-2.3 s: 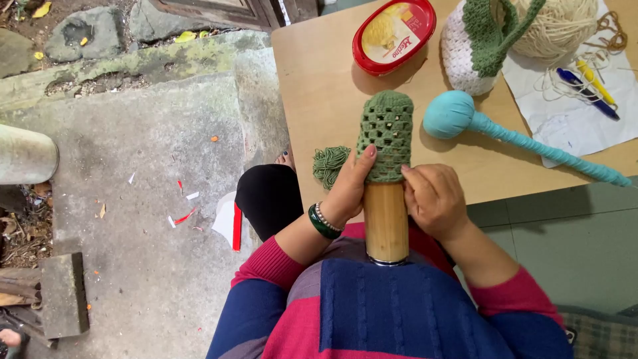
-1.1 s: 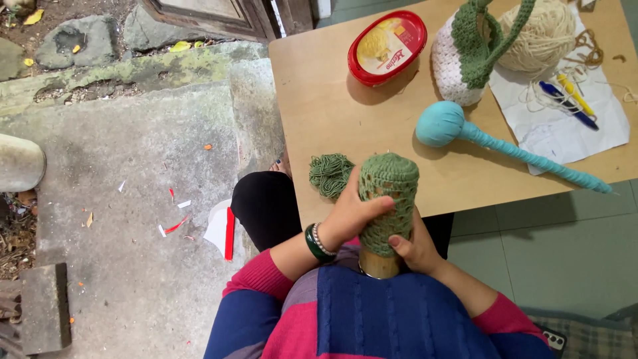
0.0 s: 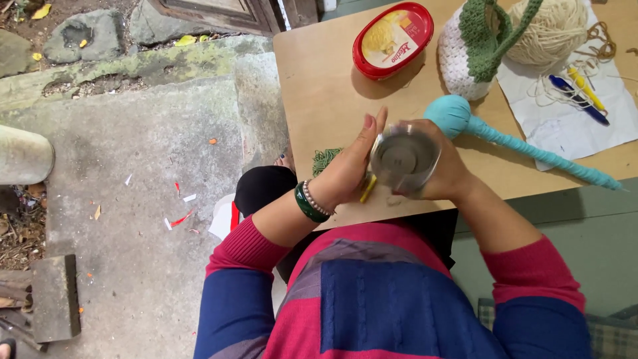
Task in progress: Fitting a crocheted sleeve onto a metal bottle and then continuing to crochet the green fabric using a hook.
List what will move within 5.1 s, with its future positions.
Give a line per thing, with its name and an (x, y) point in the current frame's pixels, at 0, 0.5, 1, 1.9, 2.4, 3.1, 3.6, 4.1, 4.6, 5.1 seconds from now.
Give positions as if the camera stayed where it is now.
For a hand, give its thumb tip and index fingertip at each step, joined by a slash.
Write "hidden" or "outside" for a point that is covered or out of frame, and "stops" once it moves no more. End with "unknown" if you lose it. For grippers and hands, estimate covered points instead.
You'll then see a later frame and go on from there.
bamboo-covered metal bottle: (404, 160) (386, 147) (392, 164) (403, 128) (405, 154) (407, 118) (398, 100) (388, 133) (359, 120) (397, 142)
green crocheted sleeve: hidden (383, 178) (387, 187) (396, 154) (409, 183) (398, 139) (392, 120) (409, 154) (372, 146) (400, 173)
left hand: (376, 114)/(386, 106) (368, 138)/(374, 109) (403, 164)/(393, 124) (409, 172)/(375, 87) (399, 170)/(410, 113) (379, 151)/(370, 83) (373, 129)/(369, 84) (371, 183)/(391, 140) (374, 160)/(357, 93) (415, 176)/(385, 87)
right hand: (390, 187)/(401, 125) (391, 155)/(401, 125) (403, 147)/(432, 98) (404, 140)/(414, 129) (410, 144)/(414, 134) (397, 105)/(420, 104) (397, 73)/(416, 65) (397, 117)/(410, 109) (410, 186)/(422, 94) (379, 208)/(394, 142)

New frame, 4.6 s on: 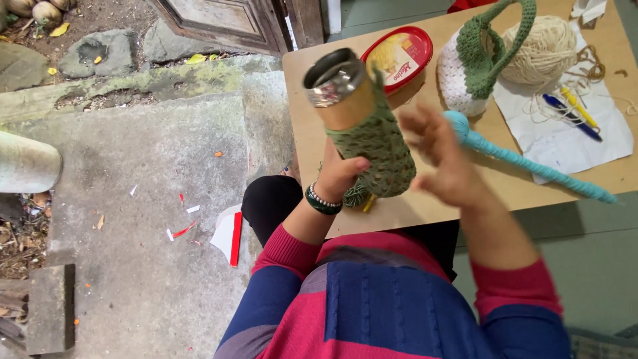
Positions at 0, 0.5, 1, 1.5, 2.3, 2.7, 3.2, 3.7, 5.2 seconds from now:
bamboo-covered metal bottle: (361, 125) (397, 146) (385, 152) (383, 148) (386, 136) (382, 112) (375, 115) (368, 108) (344, 113)
green crocheted sleeve: (374, 150) (400, 176) (377, 173) (377, 169) (406, 107) (375, 136) (372, 139) (370, 128) (349, 132)
left hand: (376, 162)/(360, 100) (414, 177)/(386, 94) (400, 180)/(373, 105) (398, 172)/(375, 105) (406, 150)/(364, 105) (387, 148)/(357, 80) (379, 103)/(370, 67) (354, 74)/(364, 60) (318, 86)/(336, 72)
right hand: (409, 185)/(420, 101) (379, 210)/(394, 147) (411, 161)/(408, 156) (450, 139)/(468, 103) (411, 114)/(408, 107) (380, 131)/(389, 84) (397, 74)/(398, 61) (414, 172)/(394, 126) (483, 183)/(475, 185)

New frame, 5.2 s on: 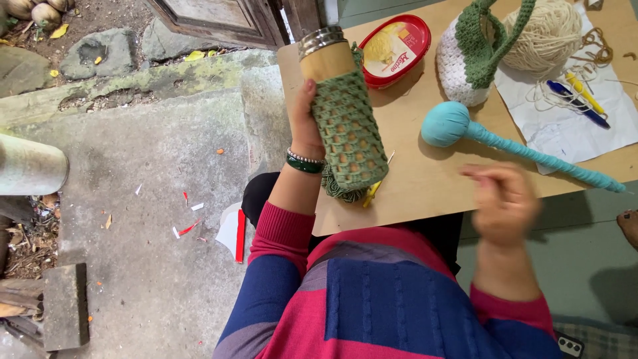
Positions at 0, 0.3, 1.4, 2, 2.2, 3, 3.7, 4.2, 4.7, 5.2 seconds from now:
bamboo-covered metal bottle: (342, 110) (340, 107) (388, 133) (346, 104) (321, 106) (295, 114) (314, 118) (345, 136) (273, 125) (309, 135)
green crocheted sleeve: (348, 130) (344, 126) (387, 156) (342, 126) (333, 127) (324, 136) (323, 141) (349, 157) (280, 137) (314, 149)
yellow crochet hook: (375, 187) (375, 187) (375, 187) (375, 187) (375, 187) (375, 187) (375, 187) (356, 173) (346, 165) (340, 161)
green yarn ball: (342, 186) (342, 186) (342, 186) (342, 186) (342, 186) (402, 102) stops
left hand: (314, 83)/(333, 67) (296, 78)/(351, 64) (398, 138)/(380, 78) (362, 131)/(320, 65) (341, 130)/(282, 76) (324, 148)/(252, 99) (331, 123)/(282, 81) (349, 136)/(319, 94) (258, 120)/(276, 107) (299, 134)/(309, 113)

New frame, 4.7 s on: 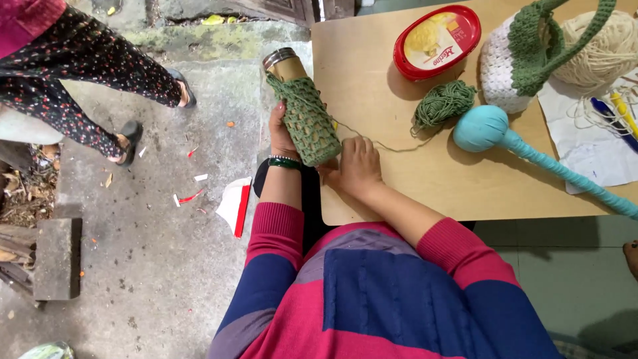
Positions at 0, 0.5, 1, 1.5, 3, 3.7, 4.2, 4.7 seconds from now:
bamboo-covered metal bottle: (302, 108) (339, 124) (376, 128) (399, 138) (405, 117) (407, 127) (406, 143) (436, 127)
green crocheted sleeve: (308, 122) (341, 139) (375, 159) (402, 164) (399, 150) (402, 153) (385, 157) (419, 165)
yellow crochet hook: (386, 161) (375, 157) (401, 151) (555, 145) (427, 134) (458, 126) (417, 104) (486, 46)
left hand: (288, 101)/(307, 89) (330, 122)/(342, 101) (381, 153)/(373, 75) (397, 166)/(386, 88) (397, 129)/(400, 127) (402, 153)/(392, 124) (403, 180)/(392, 111) (410, 191)/(412, 136)
right hand: (335, 170)/(345, 149) (385, 182)/(385, 166) (398, 158)/(402, 137) (540, 151)/(569, 127) (413, 139)/(422, 127) (434, 135)/(450, 118) (393, 158)/(417, 92) (442, 73)/(465, 66)

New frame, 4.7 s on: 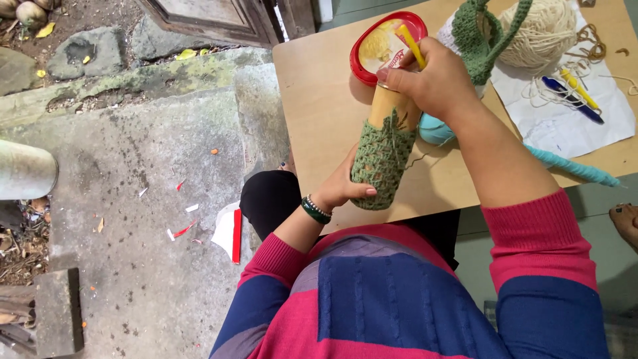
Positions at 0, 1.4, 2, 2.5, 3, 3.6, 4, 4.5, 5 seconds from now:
bamboo-covered metal bottle: (390, 125) (536, 79) stops
green crocheted sleeve: (382, 163) (361, 184) (381, 204) (376, 206) (383, 217) (385, 218) (387, 218) (390, 214) (394, 212)
yellow crochet hook: (412, 46) (606, 30) (459, 184) (478, 169) (482, 195) (454, 194) (446, 205) (448, 205) (455, 198)
left hand: (375, 189)/(372, 137) (388, 155)/(386, 154) (390, 165)/(397, 160) (383, 162)/(392, 157) (390, 164)/(398, 160) (391, 160)/(396, 161) stops
right hand: (381, 75)/(404, 65) (534, 65)/(606, 35) (472, 170)/(426, 182) (495, 158)/(442, 163) (472, 194)/(454, 181) (434, 185)/(426, 175) (418, 190)/(417, 183) (425, 193)/(420, 184) (435, 187)/(425, 180)

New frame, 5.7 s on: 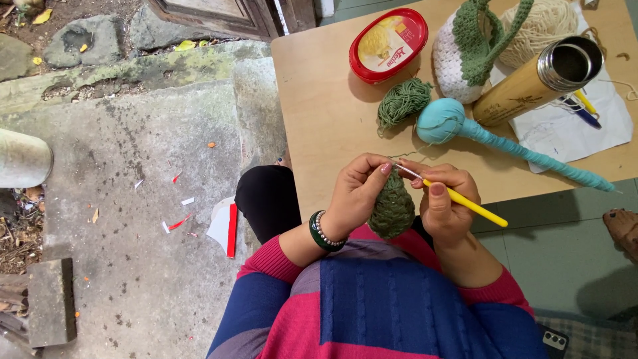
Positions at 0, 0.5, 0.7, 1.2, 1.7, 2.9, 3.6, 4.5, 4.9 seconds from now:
green crocheted sleeve: (391, 205) (389, 206) (385, 201) (381, 199) (390, 206) (382, 174) (368, 195) (384, 177) (392, 174)
yellow crochet hook: (455, 196) (455, 194) (454, 195) (449, 197) (446, 201) (428, 204) (354, 186) (395, 171) (437, 183)
left hand: (389, 161)/(397, 160) (389, 161)/(397, 164) (389, 163)/(397, 168) (391, 170)/(402, 174) (405, 181)/(407, 179) (390, 181)/(388, 161) (361, 166)/(375, 157) (392, 156)/(401, 142) (405, 179)/(397, 132)
right hand: (437, 183)/(427, 178) (440, 180)/(428, 176) (436, 181)/(426, 179) (430, 186)/(421, 181) (434, 195)/(419, 179) (403, 188)/(407, 180) (389, 173)/(382, 159) (385, 190)/(408, 139) (417, 170)/(418, 160)

